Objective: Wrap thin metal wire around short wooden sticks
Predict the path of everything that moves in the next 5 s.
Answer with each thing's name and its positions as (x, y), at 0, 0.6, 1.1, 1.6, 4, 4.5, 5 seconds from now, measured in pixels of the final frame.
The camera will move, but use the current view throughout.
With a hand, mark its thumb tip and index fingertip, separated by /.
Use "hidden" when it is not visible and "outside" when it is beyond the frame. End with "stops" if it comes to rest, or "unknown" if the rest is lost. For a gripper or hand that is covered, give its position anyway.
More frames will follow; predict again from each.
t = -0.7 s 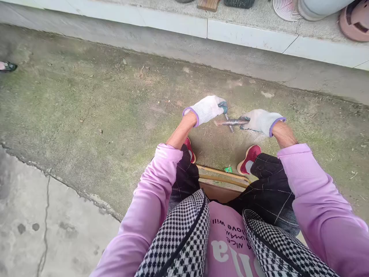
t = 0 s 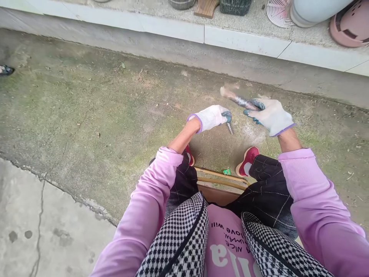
thick brown wooden stick: (243, 102) (229, 131) (257, 90) (236, 123) (230, 160) (237, 146) (236, 148)
thin wire-wrapped wooden stick: (228, 124) (228, 121) (226, 125) (230, 127) (238, 177) (238, 177) (237, 181)
thin metal wire: (240, 102) (228, 131) (244, 104) (234, 123) (229, 161) (234, 150) (228, 162)
left hand: (226, 120)/(223, 125) (222, 118)/(222, 121) (229, 123)/(228, 128) (220, 119)/(218, 123) (228, 150)/(230, 149) (226, 158)/(226, 157) (226, 153)/(226, 152)
right hand: (242, 113)/(243, 110) (235, 140)/(234, 138) (246, 103)/(251, 101) (243, 129)/(244, 129) (238, 167)/(238, 164) (243, 153)/(241, 151) unknown

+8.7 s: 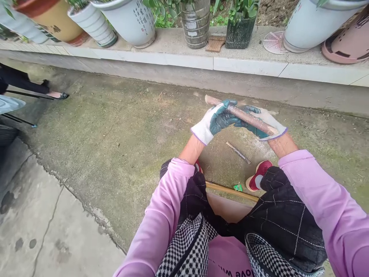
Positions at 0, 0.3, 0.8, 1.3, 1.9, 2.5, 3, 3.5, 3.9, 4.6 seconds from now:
thick brown wooden stick: (240, 115) (237, 108) (225, 102) (222, 103) (213, 97) (214, 96) (213, 96) (214, 97) (213, 95) (209, 93)
thin metal wire: hidden hidden (229, 112) (230, 113) (226, 111) (227, 110) (228, 110) (227, 110) (224, 109) (219, 105)
left hand: (226, 97)/(233, 100) (225, 91)/(230, 96) (225, 94)/(223, 92) (230, 104)/(226, 94) (210, 84)/(211, 84) (210, 83)/(209, 83) (205, 85)/(211, 85) (211, 91)/(212, 87) (214, 92)/(211, 82) (207, 90)/(208, 81)
right hand: (239, 109)/(241, 113) (243, 101)/(247, 106) (223, 120)/(227, 125) (226, 123)/(233, 124) (231, 124)/(234, 125) (234, 123)/(234, 116) (236, 123)/(235, 113) (236, 124)/(233, 119) (231, 126)/(229, 123) (224, 117)/(221, 116)

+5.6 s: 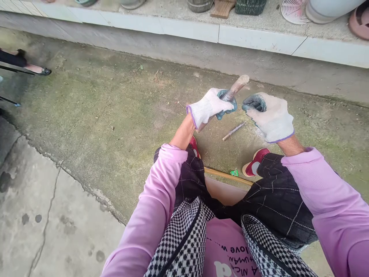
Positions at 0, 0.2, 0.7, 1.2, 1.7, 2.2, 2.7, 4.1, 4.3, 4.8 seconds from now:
thick brown wooden stick: (226, 100) (226, 98) (228, 100) (227, 99) (225, 104) (224, 102) (225, 100) (223, 106) (223, 107) (237, 103)
thin metal wire: (236, 100) (237, 98) (242, 102) (248, 102) (246, 96) (243, 100) (243, 103) (243, 101) (242, 103) (236, 103)
left hand: (234, 110)/(234, 106) (236, 108)/(234, 102) (235, 108)/(234, 102) (242, 107)/(238, 104) (249, 100)/(240, 100) (250, 91)/(237, 100) (239, 103)/(238, 97) (247, 99)/(232, 102) (247, 100)/(232, 103) (242, 111)/(237, 107)
right hand: (244, 109)/(242, 108) (246, 109)/(241, 103) (250, 103)/(249, 102) (251, 98)/(256, 95) (250, 100)/(252, 97) (243, 106)/(243, 105) (245, 109)/(244, 108) (245, 109)/(241, 102) (244, 108)/(241, 107) (244, 110)/(245, 112)

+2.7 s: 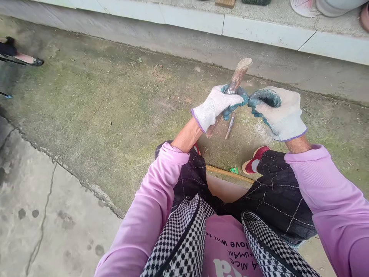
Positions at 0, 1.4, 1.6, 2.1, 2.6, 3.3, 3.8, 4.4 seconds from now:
thick brown wooden stick: (229, 95) (227, 102) (227, 103) (242, 99) (237, 98) (229, 102) (235, 118) (227, 104)
thin metal wire: (248, 99) (248, 97) (247, 99) (240, 99) (243, 101) (247, 101) (248, 121) (243, 107)
left hand: (244, 99)/(243, 93) (252, 95)/(237, 97) (253, 96)/(237, 99) (246, 107)/(241, 103) (244, 109)/(242, 106) (251, 98)/(241, 100) (236, 120)/(241, 120) (249, 105)/(239, 103)
right hand: (249, 105)/(249, 104) (250, 106)/(245, 98) (249, 104)/(245, 103) (248, 107)/(250, 109) (246, 105)/(252, 109) (251, 108)/(246, 107) (238, 120)/(247, 122) (248, 114)/(247, 105)

